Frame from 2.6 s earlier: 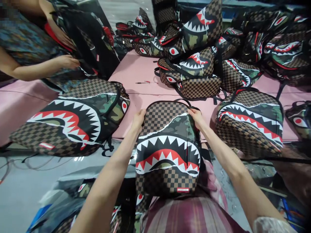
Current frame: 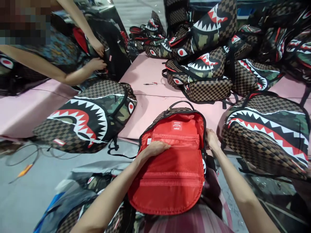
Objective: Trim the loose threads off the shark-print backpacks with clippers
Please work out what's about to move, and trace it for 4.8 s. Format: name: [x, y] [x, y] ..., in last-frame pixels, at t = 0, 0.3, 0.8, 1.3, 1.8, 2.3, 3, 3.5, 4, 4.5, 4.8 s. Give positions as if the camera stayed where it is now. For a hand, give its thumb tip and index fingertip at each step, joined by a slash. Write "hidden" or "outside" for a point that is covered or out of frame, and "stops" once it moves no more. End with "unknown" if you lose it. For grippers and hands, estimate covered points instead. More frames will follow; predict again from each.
checkered shark-print backpack: [170, 159] [168, 156] [170, 156] [173, 159] [174, 158] [171, 157] [169, 162] [163, 157] [164, 157] [158, 162] [158, 162]
small metal thread clippers: hidden [207, 136] [215, 155] [212, 156] [208, 151] [208, 150] [202, 157] [188, 162] [174, 168] hidden hidden
left hand: [169, 146]/[168, 150] [165, 141]/[165, 142] [206, 159]/[206, 155] [207, 153]/[206, 153] [203, 120]/[203, 119] unknown
right hand: [205, 134]/[204, 132] [206, 139]/[207, 136] [218, 153]/[213, 152] [206, 155]/[203, 152] [203, 151]/[204, 151] [204, 151]/[206, 152] [196, 156]/[197, 153] [172, 199]/[157, 193] [169, 172]/[169, 164] [140, 143]/[143, 140] [137, 141]/[141, 141]

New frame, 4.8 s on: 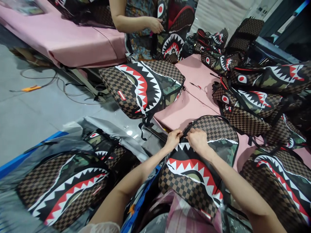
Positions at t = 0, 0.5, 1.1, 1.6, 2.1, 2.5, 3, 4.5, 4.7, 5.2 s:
checkered shark-print backpack: [200, 165] [200, 166] [217, 187] [259, 223] [237, 206] [248, 215] [240, 194] [239, 197] stops
small metal thread clippers: hidden hidden [247, 187] outside [256, 223] outside hidden [253, 226] [250, 224] hidden
left hand: [182, 134]/[183, 136] [172, 134]/[174, 128] [261, 172]/[248, 168] [266, 195]/[271, 202] [241, 194]/[243, 187] [251, 222]/[242, 206] [214, 218]/[214, 226] [222, 211]/[223, 216] [222, 210]/[221, 215] [222, 209]/[220, 214]
right hand: [188, 136]/[189, 137] [195, 138]/[195, 136] [241, 181]/[232, 179] [289, 225]/[278, 215] [249, 223]/[245, 218] outside outside outside/[255, 220] [256, 230]/[255, 227] [247, 226]/[249, 230]

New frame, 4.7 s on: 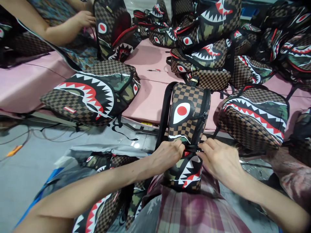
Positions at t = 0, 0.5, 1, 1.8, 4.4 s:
small metal thread clippers: [195, 150] hidden hidden [205, 145] [214, 158]
left hand: [176, 152]/[178, 155] [174, 150]/[176, 155] [174, 144]/[175, 147] [173, 135]/[176, 132] unknown
right hand: [199, 150]/[201, 150] [191, 151]/[196, 153] [193, 148]/[196, 151] [204, 143]/[201, 144] [213, 149]/[208, 138]

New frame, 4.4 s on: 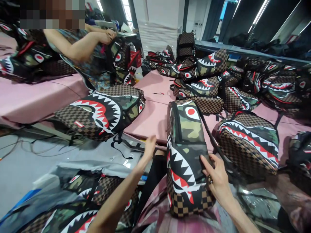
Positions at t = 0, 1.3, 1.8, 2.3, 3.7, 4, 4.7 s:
checkered shark-print backpack: [189, 157] [186, 156] [185, 151] [186, 147] [175, 155] [176, 161] [199, 111]
small metal thread clippers: [210, 177] [201, 184] [194, 214] [204, 203] [178, 176] [180, 180] [240, 151]
right hand: [209, 168]/[203, 157] [202, 180]/[190, 178] [196, 192]/[188, 189] [203, 187]/[194, 184] [179, 175]/[173, 167] [179, 175]/[174, 171] [226, 142]/[221, 139]

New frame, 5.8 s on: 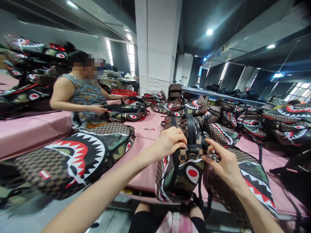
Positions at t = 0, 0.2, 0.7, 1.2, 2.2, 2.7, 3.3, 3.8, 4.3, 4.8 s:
checkered shark-print backpack: [184, 159] [183, 159] [183, 160] [183, 160] [185, 159] [187, 160] [179, 159] [177, 161] [181, 160] [181, 160]
small metal thread clippers: [210, 153] [206, 147] [196, 147] [195, 148] [193, 146] [190, 146] [186, 144] [191, 141] [190, 141] [193, 145]
left hand: [186, 144]/[184, 145] [184, 141]/[184, 145] [184, 142]/[183, 146] [180, 145]/[179, 148] [179, 141]/[177, 145] [174, 137]/[176, 138] [175, 138]/[180, 139] [175, 139]/[180, 139] [180, 140]/[178, 143] [178, 132]/[172, 142]
right hand: [204, 156]/[205, 142] [205, 148]/[206, 144] [200, 147]/[199, 147] [199, 147]/[198, 147] [197, 147]/[197, 147] [196, 146]/[195, 147] [191, 144]/[192, 146] [194, 145]/[191, 143] [195, 146]/[193, 143] [197, 146]/[196, 144]

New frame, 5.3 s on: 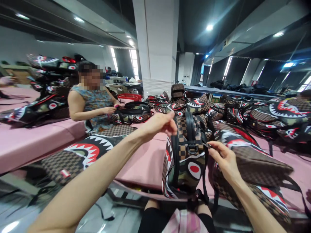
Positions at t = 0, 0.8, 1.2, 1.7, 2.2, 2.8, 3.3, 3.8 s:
checkered shark-print backpack: [186, 155] [187, 169] [195, 174] [196, 177] [196, 176] [196, 176] [193, 187] [187, 205]
small metal thread clippers: [208, 146] [220, 164] [212, 154] [201, 143] [202, 143] [198, 144] [192, 157] [201, 175]
left hand: [181, 119]/[179, 130] [184, 127]/[170, 132] [181, 145]/[171, 151] [180, 156]/[169, 160] [180, 158]/[168, 161] [178, 162]/[167, 165] [179, 189]/[164, 190] [171, 191]/[158, 189]
right hand: [205, 150]/[204, 144] [212, 157]/[209, 152] [217, 161]/[213, 156] [204, 143]/[202, 142] [205, 142]/[203, 142] [203, 142]/[201, 143] [198, 157]/[195, 153] [192, 184]/[193, 180]

